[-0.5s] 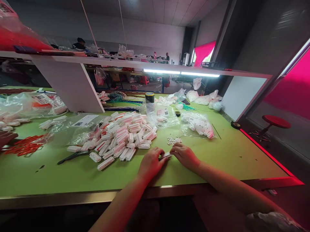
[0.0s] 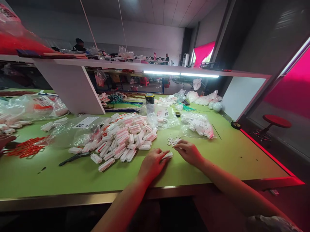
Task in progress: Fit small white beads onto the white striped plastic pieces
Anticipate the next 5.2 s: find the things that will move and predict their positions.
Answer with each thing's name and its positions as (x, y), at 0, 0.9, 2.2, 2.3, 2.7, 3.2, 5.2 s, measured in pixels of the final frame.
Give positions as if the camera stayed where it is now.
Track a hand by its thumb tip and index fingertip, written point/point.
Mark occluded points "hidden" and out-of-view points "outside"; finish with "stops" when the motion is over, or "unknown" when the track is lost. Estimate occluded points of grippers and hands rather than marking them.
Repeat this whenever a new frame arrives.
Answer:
right hand: (176, 148)/(172, 149) (182, 138)/(180, 138) (174, 146)/(173, 146) (175, 145)/(174, 146) (174, 145)/(175, 147) (172, 147)/(174, 151) (174, 146)/(173, 149)

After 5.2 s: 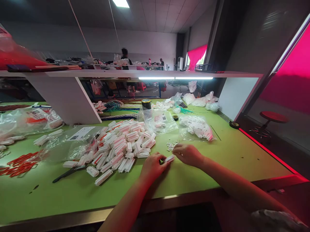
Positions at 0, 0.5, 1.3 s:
right hand: (174, 151)/(173, 154) (172, 138)/(169, 139) (173, 154)/(173, 157)

